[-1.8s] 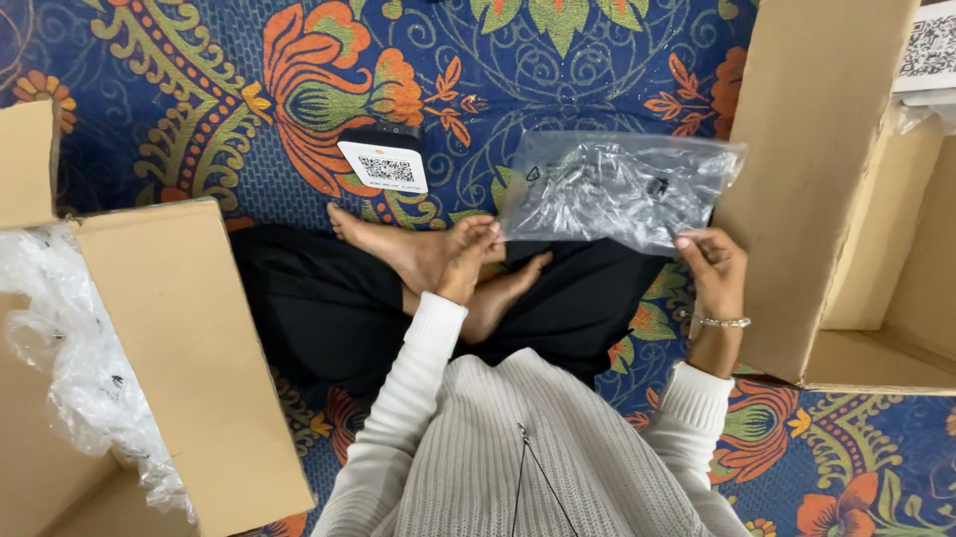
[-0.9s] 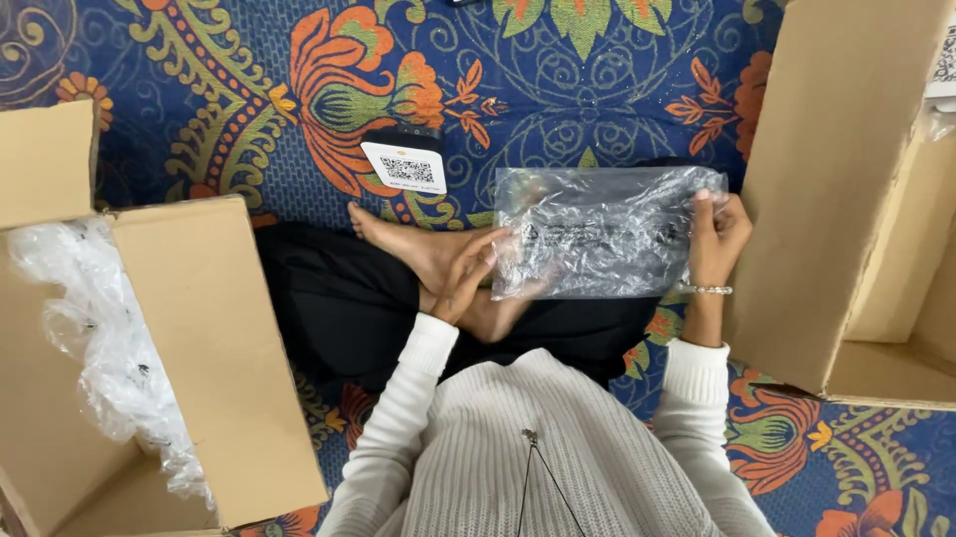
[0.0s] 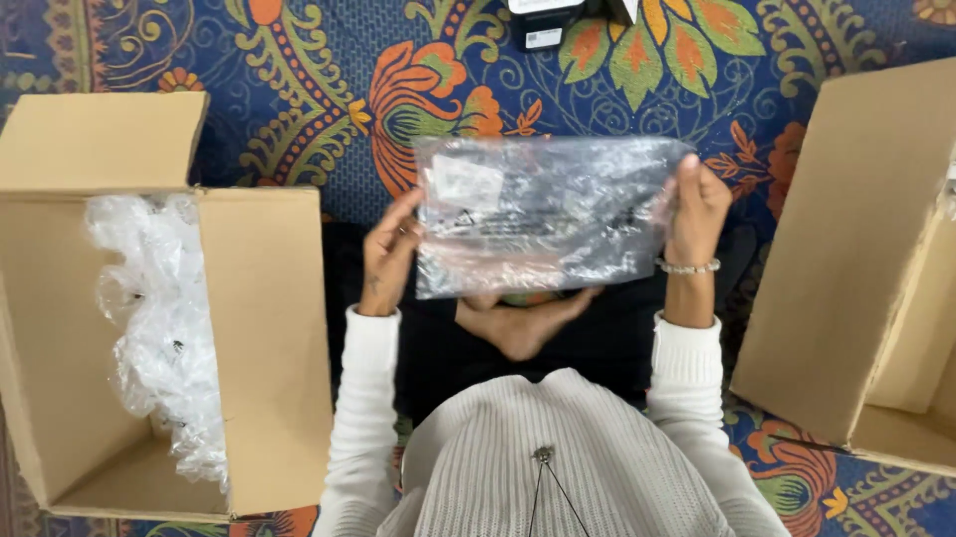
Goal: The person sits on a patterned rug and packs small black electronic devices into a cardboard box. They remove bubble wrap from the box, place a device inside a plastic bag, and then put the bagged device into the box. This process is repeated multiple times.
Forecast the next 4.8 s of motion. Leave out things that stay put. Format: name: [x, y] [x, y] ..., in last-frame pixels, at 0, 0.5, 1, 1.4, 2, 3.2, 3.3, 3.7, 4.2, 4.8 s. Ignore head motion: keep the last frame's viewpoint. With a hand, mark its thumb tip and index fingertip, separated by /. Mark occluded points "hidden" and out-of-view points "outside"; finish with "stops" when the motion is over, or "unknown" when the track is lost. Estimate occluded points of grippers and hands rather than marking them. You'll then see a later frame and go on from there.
clear plastic bag: [550, 215] [358, 173] [387, 181] [420, 169] [487, 188] [492, 224] [512, 224] [549, 252] [532, 220] [520, 188]
black device with white QR code face: [466, 179] [466, 179] [466, 179] [467, 194] [688, 221] [544, 254] [542, 242] [526, 238] [518, 187] [510, 176]
left hand: [419, 234]/[417, 196] [474, 253]/[458, 207] [428, 222]/[425, 209] [418, 209]/[413, 171] [498, 231]/[504, 179] [564, 300]/[578, 235] [585, 325]/[611, 269] [600, 331]/[626, 302] [578, 320]/[589, 294] [489, 219]/[478, 197]
right hand: [692, 162]/[676, 193] [497, 171]/[476, 162] [497, 153]/[488, 162] [474, 184]/[480, 148] [679, 241]/[661, 229] [580, 277]/[600, 241] [606, 271]/[601, 247] [549, 262]/[574, 227] [558, 227]/[572, 194] [596, 183]/[595, 180]

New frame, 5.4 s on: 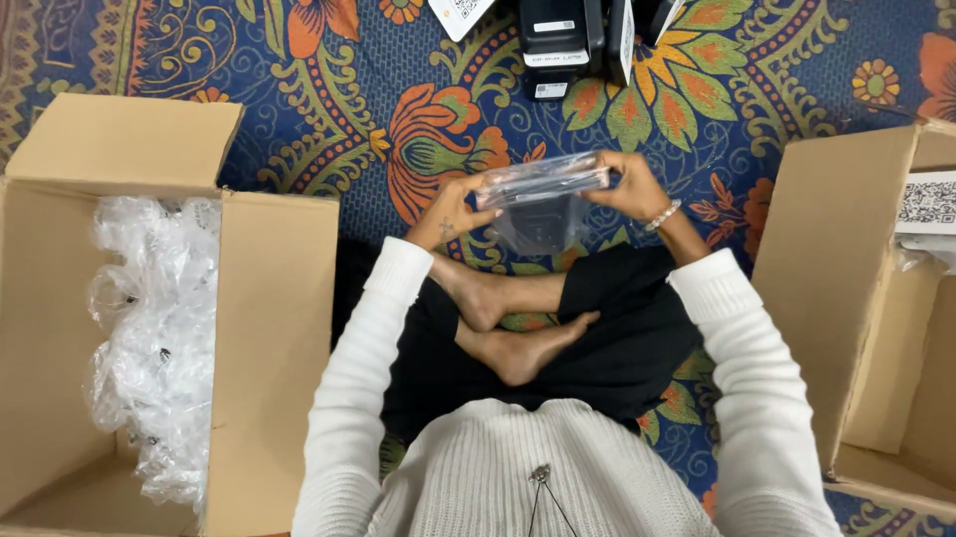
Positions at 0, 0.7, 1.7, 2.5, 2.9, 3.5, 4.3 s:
clear plastic bag: [541, 197] [533, 223] [505, 222] [935, 249] [949, 215] [947, 198] hidden
black device with white QR code face: [541, 182] [533, 213] [506, 224] [929, 245] [947, 208] [947, 189] hidden
left hand: [499, 214]/[503, 186] [489, 220]/[519, 170] [489, 242]/[474, 217] [649, 316]/[644, 270] [645, 336]/[644, 289] [645, 334]/[648, 287] [524, 251]/[521, 238]
right hand: [579, 200]/[578, 182] [574, 217]/[548, 196] [508, 242]/[507, 220] outside outside [936, 212]/outside outside

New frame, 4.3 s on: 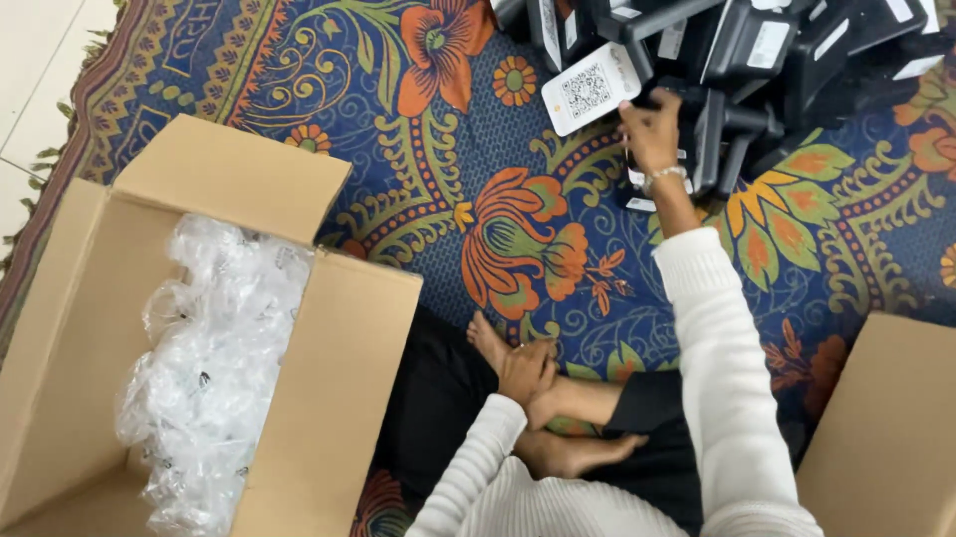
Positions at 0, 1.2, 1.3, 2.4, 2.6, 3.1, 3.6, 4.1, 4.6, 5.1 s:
clear plastic bag: hidden hidden hidden [155, 307] [243, 304] [565, 330] [612, 413] [604, 406] [598, 404] [586, 390]
black device with white QR code face: [669, 110] [557, 292] [560, 298] stops
left hand: [551, 359]/[551, 345] [481, 377]/[488, 355] [421, 374]/[425, 355] [98, 355]/[114, 347] [190, 378]/[168, 344] [431, 337]/[423, 326] [600, 312]/[597, 306] [527, 292]/[531, 289] [545, 305]/[547, 307] [527, 295]/[527, 296]
right hand: [626, 112]/[653, 90] [561, 297]/[591, 258] [537, 302]/[561, 268] [304, 399]/[286, 376] [350, 350]/[341, 296] [640, 273]/[642, 267] [638, 345]/[642, 337] [637, 362]/[655, 334] [625, 372]/[646, 337] [630, 373]/[647, 346]

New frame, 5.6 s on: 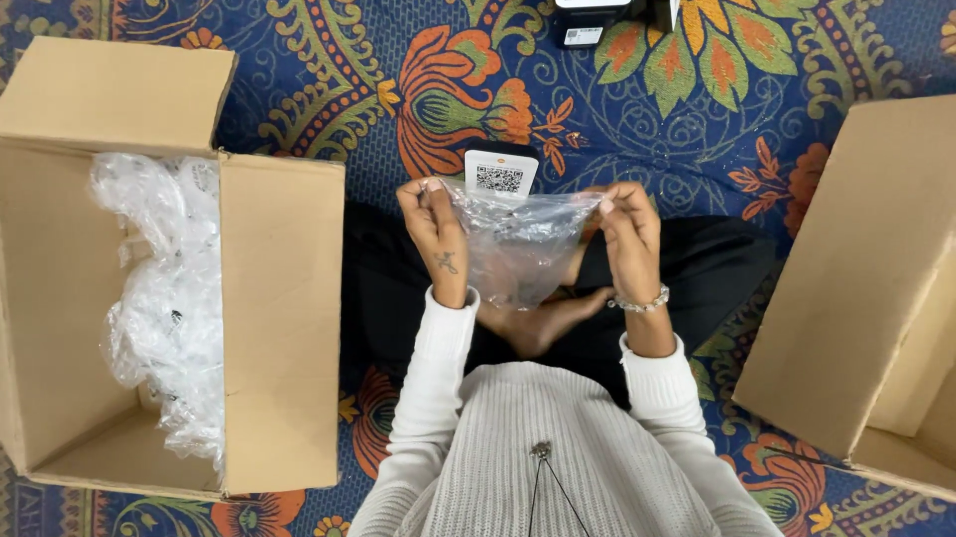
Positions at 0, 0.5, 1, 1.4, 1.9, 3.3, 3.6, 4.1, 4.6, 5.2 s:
clear plastic bag: [520, 243] [525, 238] [529, 240] [541, 245] [547, 248] [507, 242] [513, 241] [591, 276] [569, 234] [543, 221]
left hand: [434, 186]/[434, 187] [445, 195]/[444, 194] [449, 199]/[449, 200] [451, 212]/[438, 197] [519, 202]/[520, 197] [432, 270]/[431, 272] [420, 258]/[417, 259] [471, 228]/[472, 216] [480, 207]/[468, 178] [455, 203]/[438, 179]
right hand: [605, 205]/[604, 201] [598, 199]/[600, 194] [607, 197]/[604, 197] [629, 182]/[628, 187] [587, 193]/[577, 172] [580, 182]/[582, 146] [599, 198]/[608, 182] [733, 246]/[741, 244] [672, 192]/[684, 173] [603, 266]/[614, 255]

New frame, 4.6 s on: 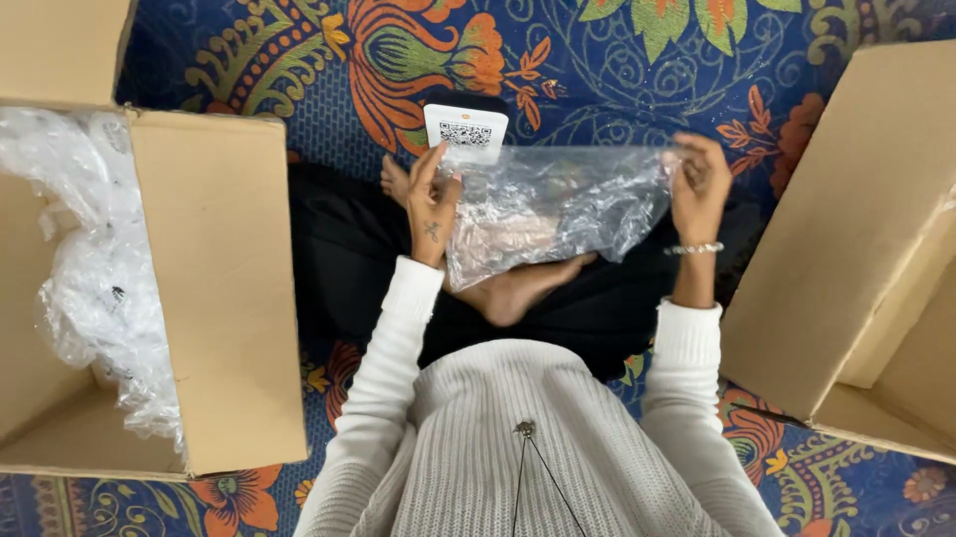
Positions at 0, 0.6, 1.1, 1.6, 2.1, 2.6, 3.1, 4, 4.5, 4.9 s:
clear plastic bag: [556, 209] [528, 190] [541, 187] [538, 237] [528, 224] [529, 209] [425, 105] [437, 102] [433, 103] [470, 117]
black device with white QR code face: [466, 131] [466, 131] [466, 131] [466, 131] [466, 131] [466, 131] [466, 131] [466, 131] [536, 135] [643, 190]
left hand: [458, 179]/[444, 146] [430, 172]/[410, 145] [451, 253]/[446, 243] [449, 283]/[428, 259] [434, 230]/[424, 220] [411, 228]/[403, 224] [352, 233]/[318, 213] [409, 145]/[402, 110] [423, 159]/[419, 98] [491, 166]/[504, 103]
right hand: [669, 160]/[683, 140] [591, 242]/[604, 230] [616, 228]/[620, 224] [625, 268]/[630, 255] [612, 209]/[620, 218] [640, 201]/[635, 210] [549, 155]/[546, 157] [551, 124]/[535, 109] [556, 131]/[584, 112] [686, 207]/[666, 184]

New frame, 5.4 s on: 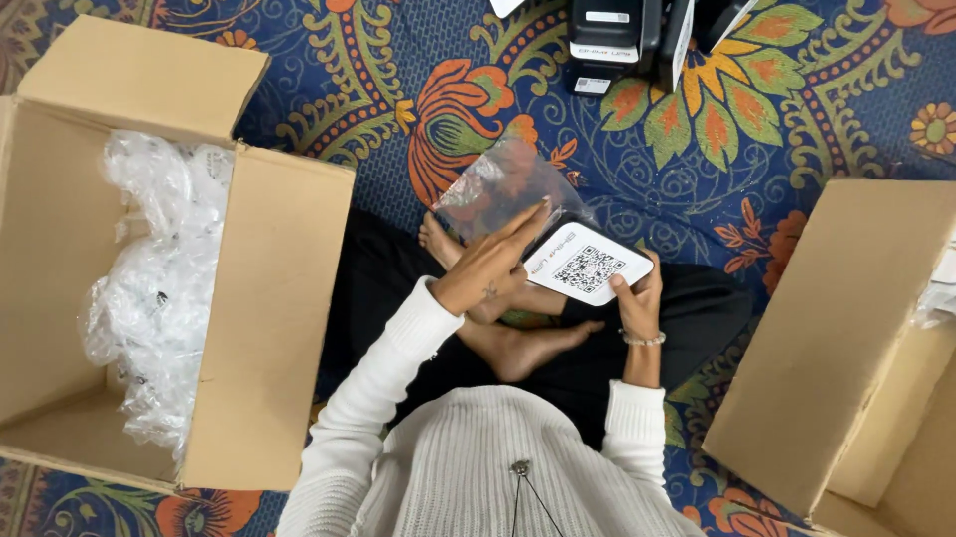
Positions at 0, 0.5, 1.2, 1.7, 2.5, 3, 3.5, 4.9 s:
clear plastic bag: [505, 197] [500, 202] [538, 246] [535, 253] [547, 243] [530, 232] [556, 210] [530, 199]
black device with white QR code face: [587, 264] [545, 255] [532, 222] [527, 224] [532, 214] [523, 209] [560, 190] [530, 200]
left hand: [520, 266]/[547, 204] [543, 298]/[572, 255] [568, 326]/[593, 285] [542, 341]/[558, 314] [528, 319]/[507, 306] [524, 290]/[503, 268] [504, 213]/[486, 201] [524, 278]/[537, 246]
right hand: [613, 275]/[628, 253] [574, 285]/[593, 269] [544, 246]/[544, 232] [574, 315]/[588, 258] [634, 261]/[629, 256] [621, 237]/[609, 229] [612, 213]/[634, 201] [547, 221]/[556, 167]

